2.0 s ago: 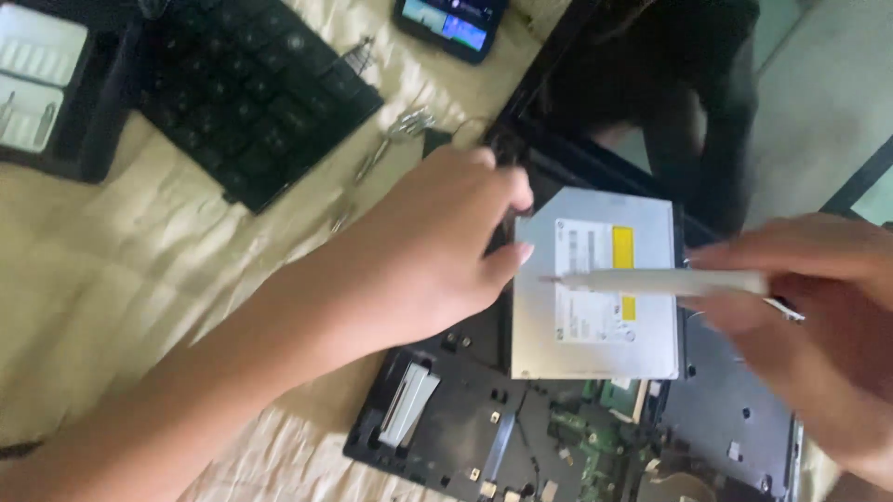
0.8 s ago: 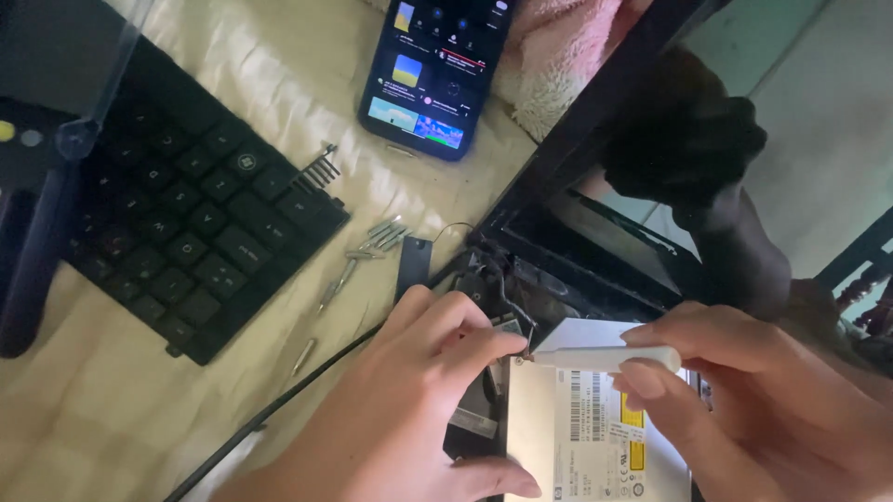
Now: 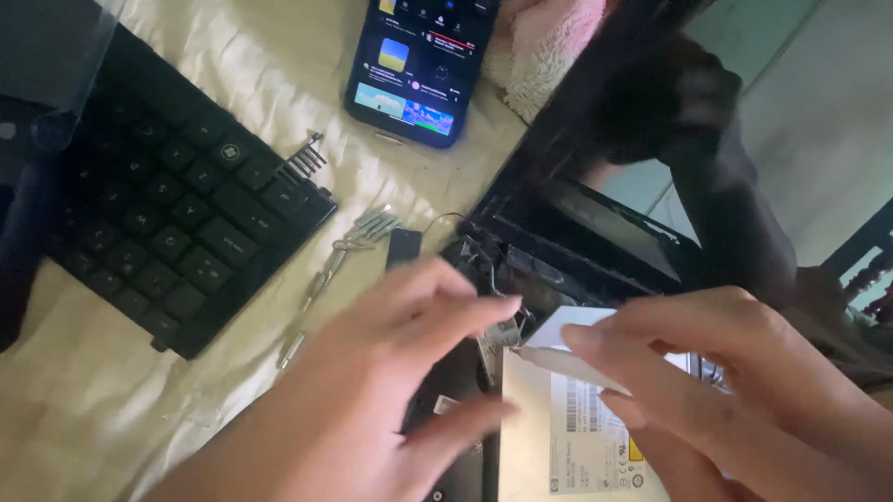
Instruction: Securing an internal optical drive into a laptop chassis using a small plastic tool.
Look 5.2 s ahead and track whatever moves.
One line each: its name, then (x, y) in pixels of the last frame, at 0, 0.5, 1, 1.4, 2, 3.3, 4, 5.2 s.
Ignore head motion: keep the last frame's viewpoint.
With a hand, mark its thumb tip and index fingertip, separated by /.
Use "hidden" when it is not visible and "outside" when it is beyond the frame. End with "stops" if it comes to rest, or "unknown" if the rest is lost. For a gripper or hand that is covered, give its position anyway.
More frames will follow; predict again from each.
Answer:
silver optical drive: (594, 407) (606, 441) (612, 444) (616, 456) (630, 473) (624, 464) (622, 469) (610, 449)
small white screwdriver: (575, 367) (580, 348) (582, 355) (591, 372) (602, 391) (606, 364) (601, 382) (604, 370)
left hand: (507, 412)/(521, 298) (554, 359)/(574, 355) (548, 361)/(574, 342) (568, 384)/(570, 348) (588, 399)/(599, 367) (589, 387)/(575, 346) (565, 376)/(606, 334) (541, 360)/(551, 348)
right hand: (618, 399)/(581, 325) (605, 397)/(562, 343) (640, 348)/(590, 313) (591, 374)/(597, 320) (637, 388)/(587, 393) (587, 376)/(636, 343) (581, 395)/(625, 336) (577, 406)/(599, 304)

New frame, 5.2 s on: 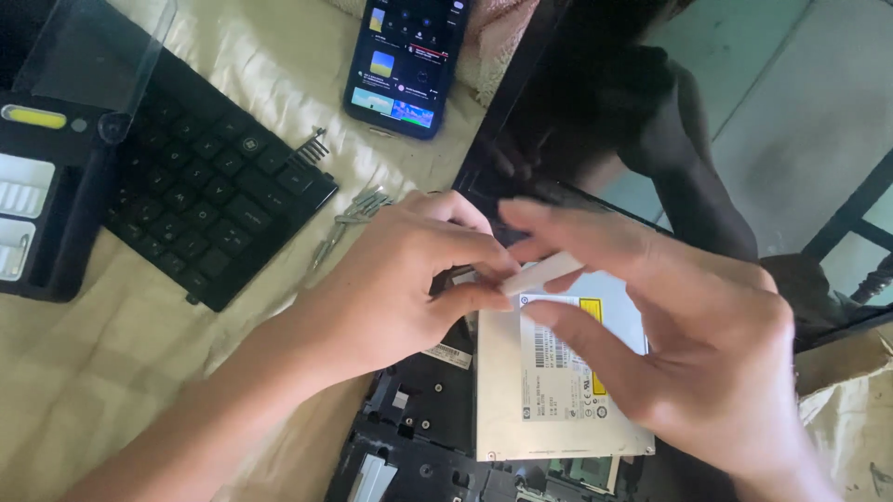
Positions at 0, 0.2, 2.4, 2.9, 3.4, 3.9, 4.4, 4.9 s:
silver optical drive: (562, 361) (564, 361) (824, 428) (642, 419) (584, 387) (559, 360) (582, 356) (560, 372)
small white screwdriver: (539, 273) (560, 272) hidden hidden hidden (680, 410) (745, 420) (729, 427)
left hand: (508, 300)/(515, 288) (519, 310)/(516, 282) outside (550, 345)/(539, 312) (525, 501)/(546, 303) (534, 465)/(548, 318) (548, 471)/(553, 297) (539, 493)/(536, 297)
right hand: (522, 307)/(530, 220) (525, 279)/(571, 273) unknown

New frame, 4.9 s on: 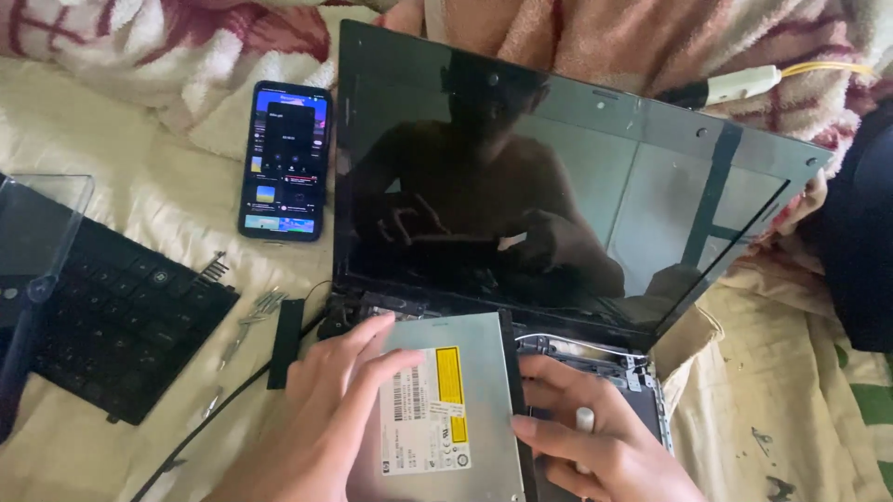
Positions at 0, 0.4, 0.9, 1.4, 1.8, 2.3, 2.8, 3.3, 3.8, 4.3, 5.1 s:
silver optical drive: (430, 411) (426, 425) (418, 433) (437, 434) (459, 435) (465, 429) (478, 430) (470, 403) (475, 411) (522, 430) (492, 414)
small white screwdriver: (585, 425) (583, 436) (577, 441) (584, 446) (591, 453) (603, 466) (605, 465) (593, 468) (591, 476) (597, 489) (605, 476)
left hand: outside/(421, 353) outside/(431, 362) (433, 499)/(450, 397) outside/(465, 428) outside/(448, 456) outside/(486, 398) outside/(495, 383) (520, 478)/(477, 334) outside/(527, 377) outside/(505, 382) outside/(514, 409)
right hand: (498, 405)/(510, 355) (509, 424)/(511, 377) (510, 431)/(500, 389) (525, 421)/(498, 381) (529, 412)/(490, 388) (543, 410)/(522, 371) (536, 426)/(521, 378) (511, 447)/(534, 383) (507, 471)/(532, 404) (526, 485)/(531, 416) (526, 464)/(549, 386)

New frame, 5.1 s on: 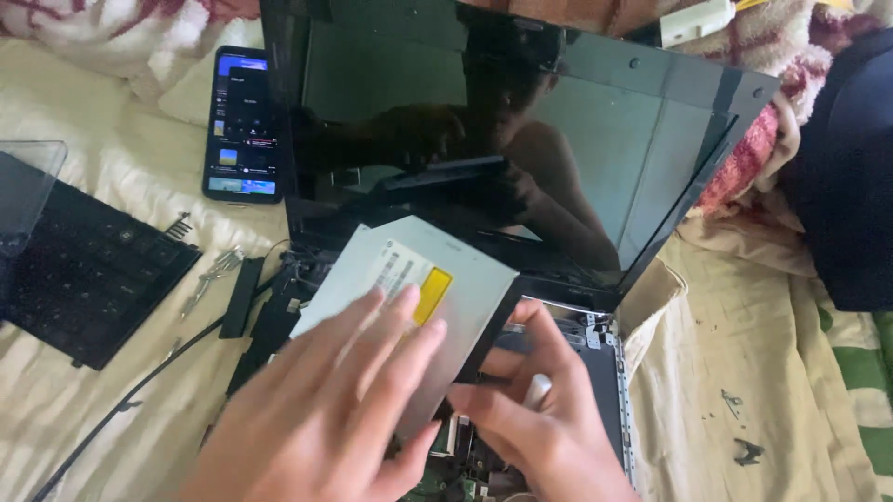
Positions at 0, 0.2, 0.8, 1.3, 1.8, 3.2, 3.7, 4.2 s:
silver optical drive: (402, 318) (424, 312) (400, 329) (386, 342) (388, 343) (357, 341) (325, 346) (343, 369)
small white screwdriver: (534, 397) (549, 389) (556, 356) (535, 354) (539, 362) (521, 352) (517, 345) (438, 422)
left hand: (422, 416)/(428, 318) (332, 317)/(304, 213) (340, 335)/(351, 311) (346, 336)/(351, 310) (370, 329)/(372, 285) (339, 399)/(318, 275) (265, 460)/(373, 335) (272, 487)/(317, 317)
right hand: (454, 383)/(489, 317) (494, 359)/(522, 309) (490, 303)/(482, 256) (478, 301)/(471, 256) (488, 311)/(480, 263) (509, 353)/(493, 310) (506, 334)/(499, 342) (422, 431)/(423, 410)

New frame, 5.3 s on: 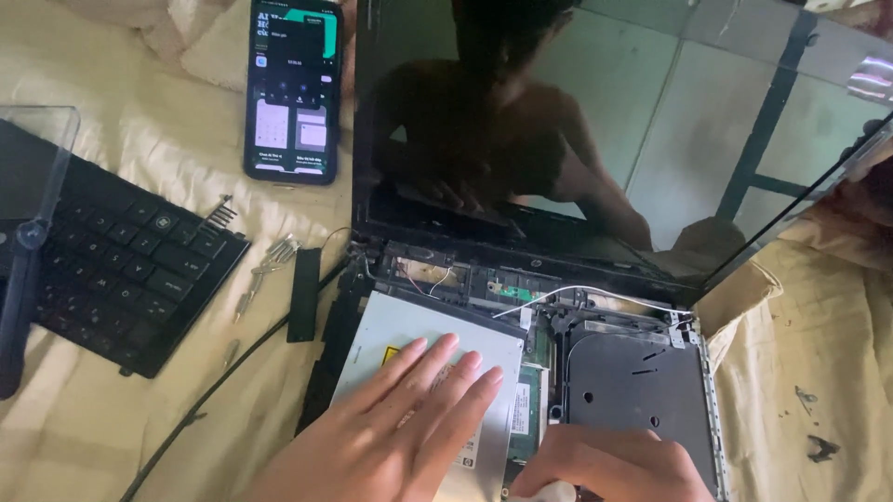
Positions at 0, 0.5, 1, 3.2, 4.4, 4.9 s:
silver optical drive: (426, 402) (427, 406) (426, 410) (432, 377) (401, 370) (419, 366)
left hand: outside/(499, 375) outside/(501, 396) outside/(502, 407) (246, 5)/outside (439, 375)/(461, 347) (516, 435)/(511, 309)

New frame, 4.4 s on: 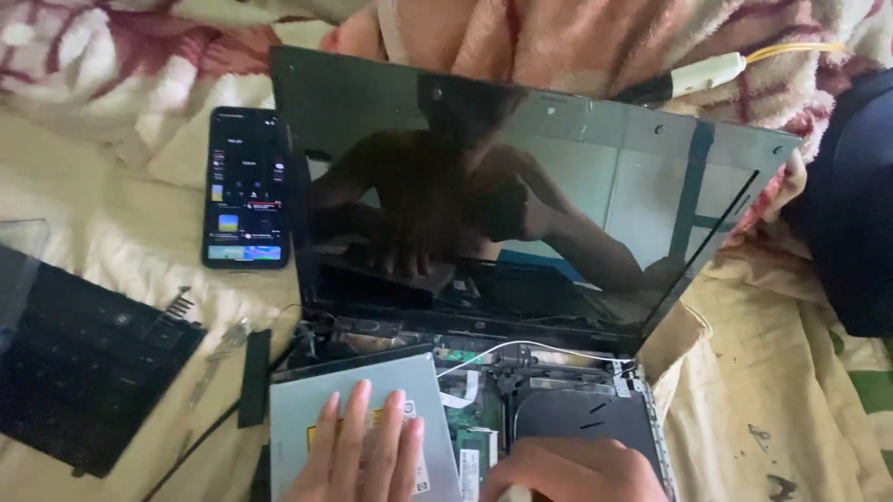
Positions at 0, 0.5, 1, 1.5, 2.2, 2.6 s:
small white screwdriver: hidden hidden hidden (509, 496) outside outside
left hand: (405, 445)/(421, 417) outside/(461, 378) (467, 492)/(460, 381) (462, 478)/(460, 381) outside/(457, 403) outside/(453, 403)
right hand: outside (467, 465)/(487, 482) (447, 489)/(483, 501) (479, 474)/outside outside outside

